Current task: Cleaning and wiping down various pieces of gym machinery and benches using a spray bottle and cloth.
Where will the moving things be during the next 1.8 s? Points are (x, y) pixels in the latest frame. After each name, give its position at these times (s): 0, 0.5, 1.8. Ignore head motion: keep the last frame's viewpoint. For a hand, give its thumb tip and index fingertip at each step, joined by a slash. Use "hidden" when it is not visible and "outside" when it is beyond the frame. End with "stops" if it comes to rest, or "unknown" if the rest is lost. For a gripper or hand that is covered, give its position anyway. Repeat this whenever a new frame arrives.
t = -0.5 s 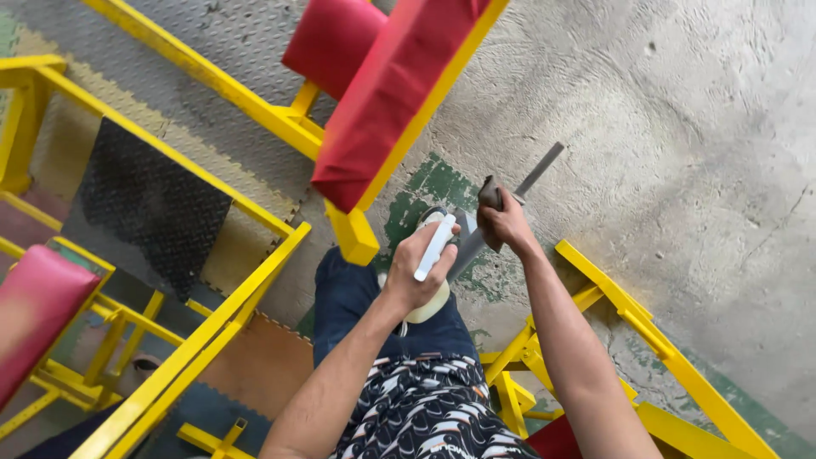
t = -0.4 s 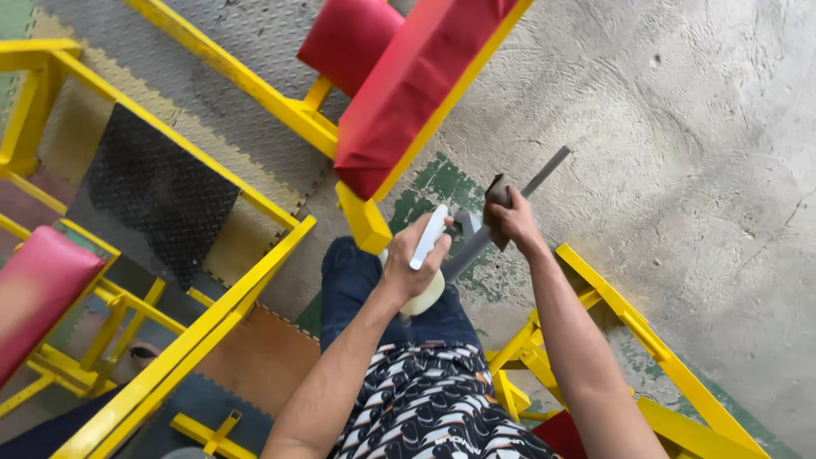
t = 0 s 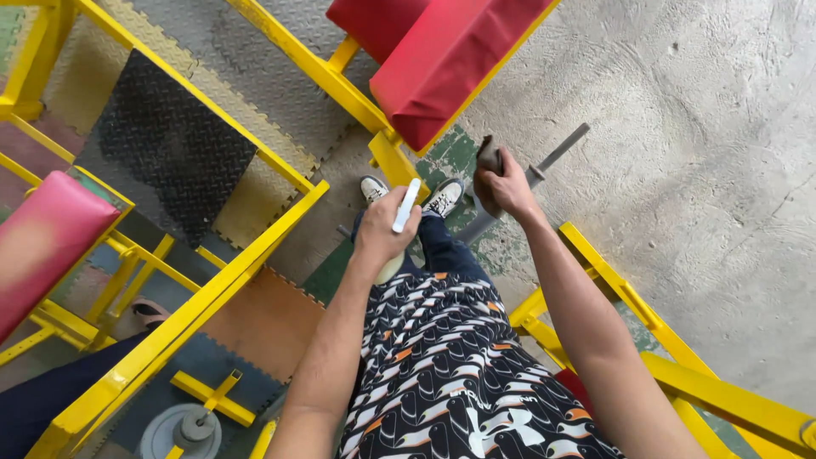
spray bottle with white trigger head: (398, 231) (354, 236) (308, 240)
dark gray-brown cleaning cloth: (487, 171) (427, 171) (403, 159)
left hand: (417, 207)/(411, 197) (372, 217)/(371, 212) (325, 220)/(327, 199)
right hand: (482, 172)/(491, 154) (426, 185)/(433, 149) (379, 172)/(373, 149)

